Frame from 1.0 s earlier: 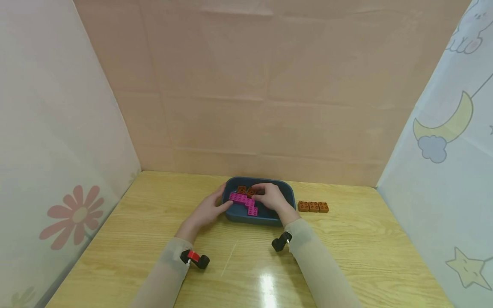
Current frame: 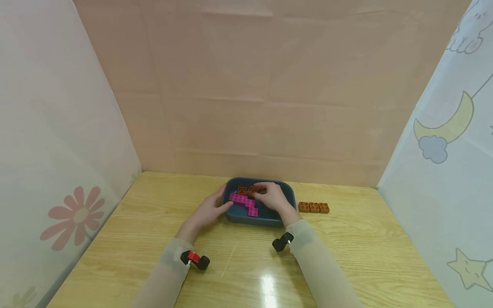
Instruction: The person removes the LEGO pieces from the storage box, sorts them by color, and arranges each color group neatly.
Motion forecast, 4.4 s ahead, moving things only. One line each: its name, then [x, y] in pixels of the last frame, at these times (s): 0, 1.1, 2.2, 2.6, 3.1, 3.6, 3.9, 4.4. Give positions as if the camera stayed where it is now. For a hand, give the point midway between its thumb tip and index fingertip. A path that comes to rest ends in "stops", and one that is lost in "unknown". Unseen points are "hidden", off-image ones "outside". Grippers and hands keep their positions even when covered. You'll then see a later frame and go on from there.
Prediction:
orange LEGO brick: [252, 191] [257, 179] [286, 176] [298, 179] [314, 183] [326, 186] [333, 190] [336, 199]
right hand: [256, 192] [262, 178] [288, 176] [302, 179] [319, 184] [332, 187] [338, 191] [342, 200]

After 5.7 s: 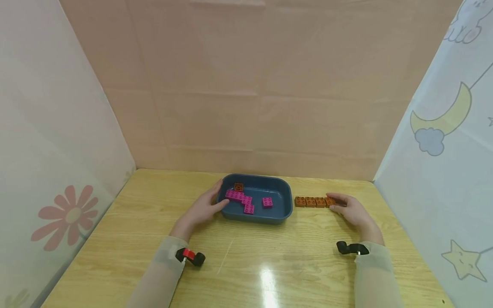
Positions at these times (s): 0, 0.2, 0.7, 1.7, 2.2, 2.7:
right hand: [334, 201] [334, 201] [334, 202] [336, 200] [342, 190] [344, 184]

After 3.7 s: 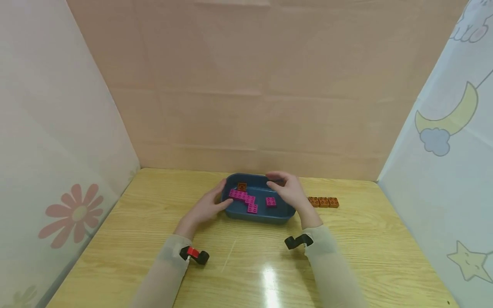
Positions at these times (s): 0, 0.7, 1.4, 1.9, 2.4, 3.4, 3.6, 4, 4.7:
orange LEGO brick: [242, 187] [241, 187] [245, 186] [245, 186] [246, 186] [249, 182] [250, 182] [253, 182] [272, 182]
right hand: [270, 180] [246, 190] [249, 188] [249, 189] [248, 189] [250, 184] [250, 183] [255, 185] [275, 184]

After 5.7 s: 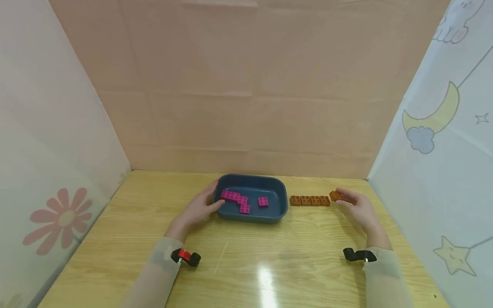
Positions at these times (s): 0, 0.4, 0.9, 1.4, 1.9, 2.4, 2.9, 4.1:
right hand: [343, 195] [344, 200] [342, 200] [341, 200] [342, 200] [343, 200] [345, 199] [315, 183]

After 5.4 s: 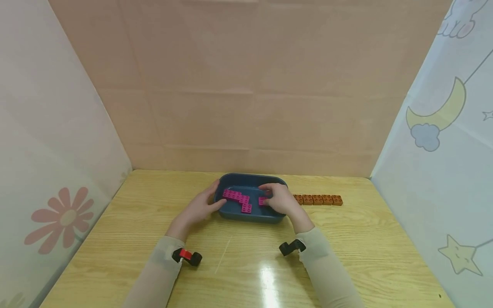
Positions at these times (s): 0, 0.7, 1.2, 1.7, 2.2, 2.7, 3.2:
pink LEGO brick: [263, 201] [263, 201] [262, 202] [262, 201] [261, 199] [265, 192] [281, 189]
right hand: [263, 197] [263, 200] [264, 202] [263, 202] [262, 200] [267, 194] [285, 191]

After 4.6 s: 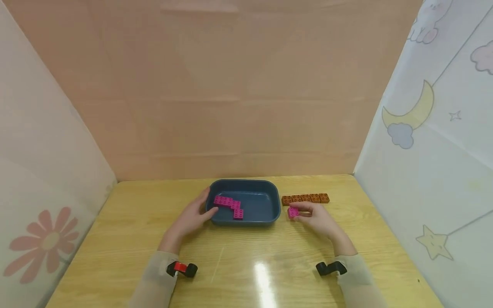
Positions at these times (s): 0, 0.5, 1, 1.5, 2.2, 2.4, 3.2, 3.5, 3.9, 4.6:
right hand: [296, 214] [292, 215] [293, 214] [294, 213] [296, 212] [300, 209] [275, 204] [256, 203] [245, 209] [245, 212]

